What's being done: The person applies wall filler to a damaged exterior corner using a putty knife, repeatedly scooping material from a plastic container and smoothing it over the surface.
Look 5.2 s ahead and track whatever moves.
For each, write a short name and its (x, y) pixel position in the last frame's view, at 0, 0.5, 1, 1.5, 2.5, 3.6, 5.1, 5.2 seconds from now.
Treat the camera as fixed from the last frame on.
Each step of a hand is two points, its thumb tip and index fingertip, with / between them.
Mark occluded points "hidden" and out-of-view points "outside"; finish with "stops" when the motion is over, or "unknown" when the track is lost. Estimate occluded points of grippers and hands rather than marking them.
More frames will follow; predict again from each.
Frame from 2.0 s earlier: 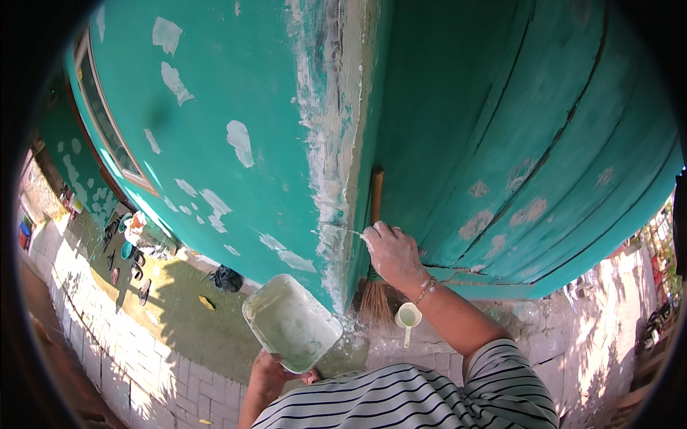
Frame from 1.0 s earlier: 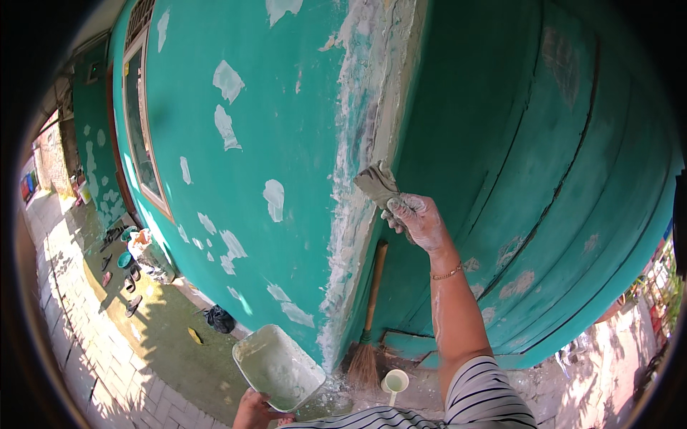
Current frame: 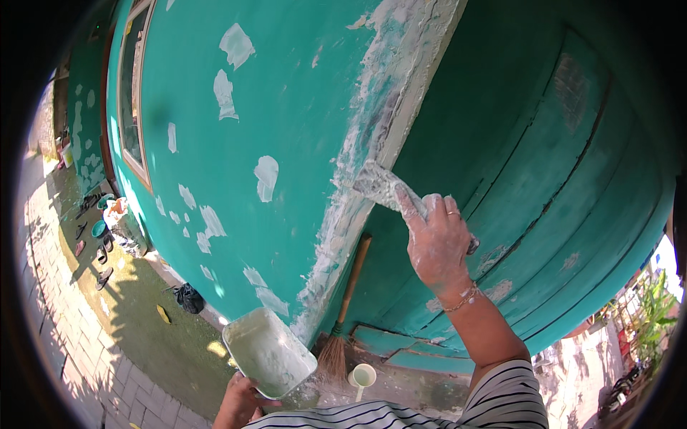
plastic filler tub: (269, 353) (263, 354) (268, 354) (238, 347) (220, 344) (218, 343) (223, 340) (222, 340)
putty knife: (406, 202) (385, 247) (383, 246) (414, 180) (413, 209) (355, 306) (318, 342) (318, 344)
left hand: (256, 380)/(263, 367) (252, 381)/(258, 367) (255, 384)/(260, 370) (220, 373)/(231, 358) (197, 366)/(215, 356) (191, 363)/(210, 355) (198, 355)/(214, 349) (198, 355)/(214, 349)
right hand: (419, 227)/(403, 191) (388, 267)/(383, 248) (395, 264)/(382, 234) (424, 207)/(414, 178) (397, 221)/(411, 200) (351, 325)/(361, 299) (317, 332)/(317, 335) (316, 337)/(316, 339)

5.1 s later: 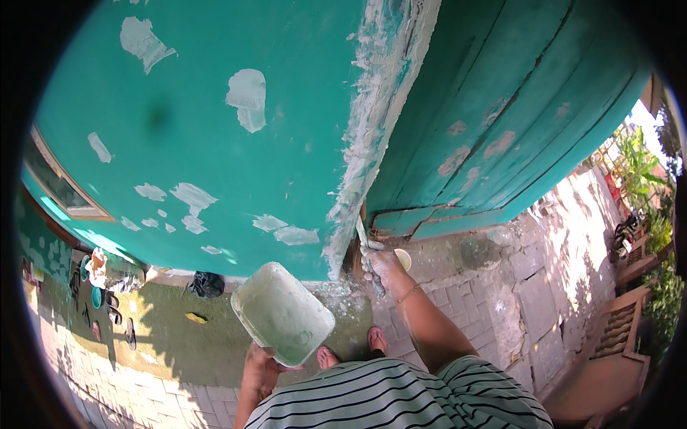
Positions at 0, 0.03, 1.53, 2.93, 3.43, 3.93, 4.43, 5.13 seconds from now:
plastic filler tub: (282, 313) (281, 313) (295, 327) (327, 308) (336, 307) stops
putty knife: (367, 253) (367, 256) (370, 227) (360, 206) (382, 229) (379, 205) (376, 237) (370, 199)
left hand: (274, 349)/(277, 328) (274, 349)/(277, 328) (294, 358)/(294, 342) (335, 342)/(323, 326) (346, 341)/(334, 323) (340, 336)/(330, 320) (337, 343)/(327, 327) (339, 336)/(335, 325)
right hand: (361, 245)/(362, 247) (361, 250)/(362, 252) (376, 230)/(372, 224) (364, 204)/(366, 199) (393, 234)/(389, 224) (394, 213)/(386, 198) (393, 240)/(378, 230) (376, 198)/(371, 194)

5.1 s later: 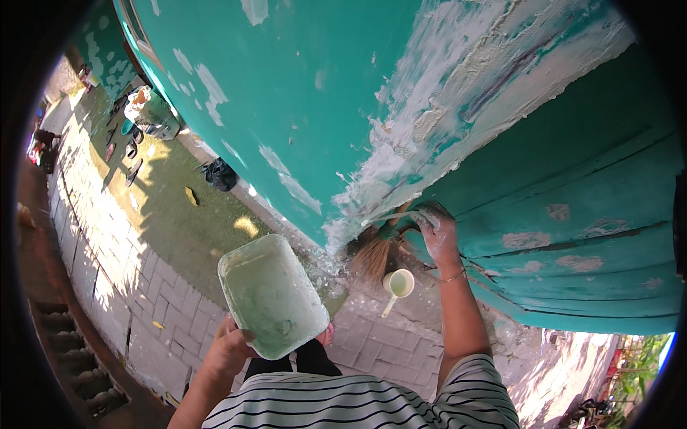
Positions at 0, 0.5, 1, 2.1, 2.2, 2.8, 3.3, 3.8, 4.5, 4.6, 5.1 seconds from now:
plastic filler tub: (273, 296) (281, 294) (272, 307) (231, 304) (230, 300) (220, 295) (226, 292) (236, 291) (234, 293) (235, 292) (224, 295)
putty knife: (410, 213) (357, 261) (400, 250) (400, 274) (426, 266) (390, 250) (567, 211) (466, 230) (565, 247) (559, 247) (407, 251)
left hand: (249, 333)/(264, 313) (258, 335)/(272, 309) (252, 348)/(267, 321) (206, 337)/(225, 311) (203, 334)/(222, 309) (195, 327)/(213, 303) (199, 325)/(220, 300) (208, 326)/(230, 300) (207, 327)/(229, 300) (208, 326)/(228, 301) (196, 330)/(218, 304)
right hand: (417, 218)/(415, 210) (370, 285)/(365, 265) (409, 283)/(407, 250) (390, 286)/(399, 276) (410, 282)/(417, 274) (416, 281)/(402, 245) (557, 229)/(574, 200) (468, 255)/(475, 224) (538, 263)/(564, 239) (526, 265)/(546, 246) (397, 271)/(411, 249)

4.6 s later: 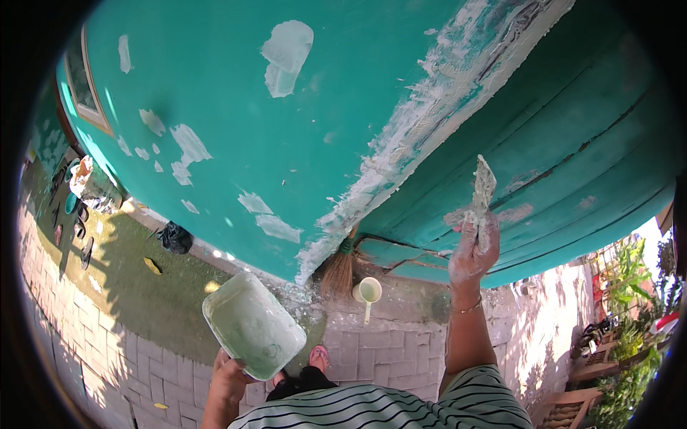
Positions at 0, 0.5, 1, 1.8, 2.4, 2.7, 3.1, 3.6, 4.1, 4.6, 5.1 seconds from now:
plastic filler tub: (253, 325) (244, 332) (248, 331) (243, 306) (255, 288) (296, 291) (281, 292) (213, 293) (208, 277) (216, 280) (213, 282)
putty knife: (481, 198) (380, 243) (464, 172) (504, 107) (400, 228) (350, 271) (548, 109) hidden hidden hidden hidden
left hand: (243, 361)/(246, 338) (233, 371)/(238, 344) (231, 371)/(238, 344) (222, 345)/(243, 334) (236, 327)/(250, 313) (283, 330)/(286, 305) (270, 330)/(279, 307) (216, 332)/(221, 317) (191, 309)/(207, 297) (200, 307)/(217, 300) (202, 316)/(216, 300)
right hand: (465, 217)/(473, 201) (377, 260)/(383, 241) (454, 186)/(457, 171) (497, 125)/(502, 106) (404, 244)/(402, 239) (368, 278)/(364, 270) (551, 143)/(543, 128) unknown

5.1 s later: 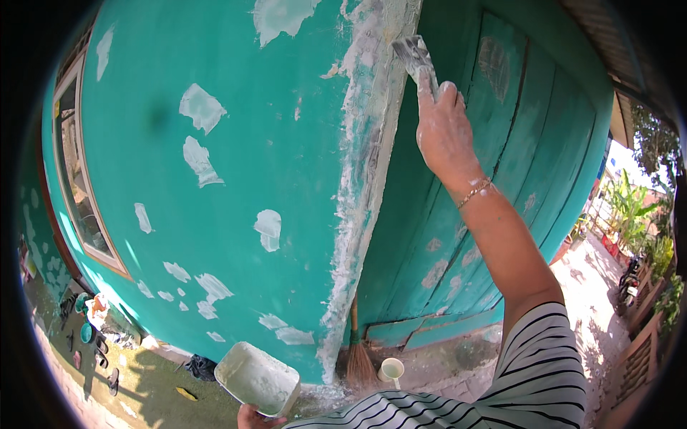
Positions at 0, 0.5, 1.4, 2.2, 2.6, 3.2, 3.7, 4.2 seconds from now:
plastic filler tub: (258, 380) (279, 354) (306, 337) (292, 334) (293, 339) (283, 330) (288, 326) (288, 320)
putty knife: (423, 72) (376, 282) (328, 318) (323, 344) (309, 339) (321, 324) (329, 318) (329, 315)
left hand: (255, 404)/(262, 394) (267, 384)/(270, 367) (312, 367)/(294, 349) (299, 366)/(280, 348) (293, 369)/(280, 350) (272, 361)/(269, 343) (271, 354)/(275, 341) (268, 348)/(275, 336)
right hand: (429, 112)/(424, 73) (400, 285)/(383, 271) (342, 328)/(332, 316) (334, 356)/(319, 348) (329, 349)/(303, 337) (340, 339)/(312, 318) (350, 335)/(325, 311) (352, 333)/(327, 309)

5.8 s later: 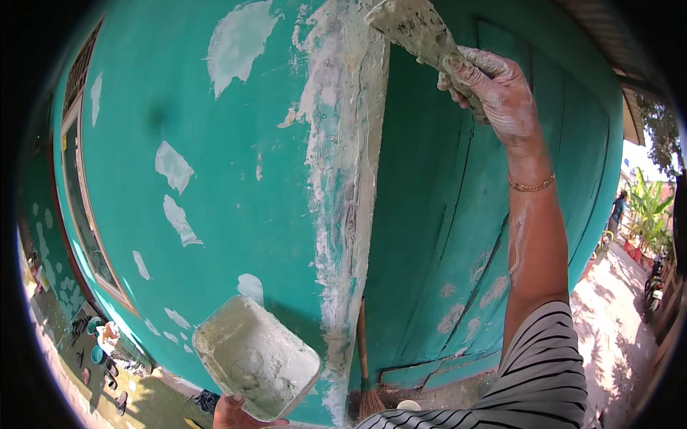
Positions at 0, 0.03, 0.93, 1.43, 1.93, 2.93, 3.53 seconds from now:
plastic filler tub: (255, 357) (255, 357) (218, 364) (240, 365) (227, 363) (217, 368) (218, 368)
putty knife: (438, 51) (443, 42) (429, 42) (413, 35) (398, 12) (391, 95) (416, 10)
left hand: (234, 396)/(254, 377) (231, 398)/(254, 381) (205, 405)/(221, 385) (221, 402)/(241, 384) (210, 397)/(231, 384) (203, 401)/(221, 387) (204, 401)/(221, 386)
right hand: (450, 63)/(434, 55) (451, 50)/(433, 45) (438, 47)/(431, 52) (421, 38)/(417, 37) (412, 20)/(410, 22) (410, 108)/(409, 93) (412, 18)/(416, 20)

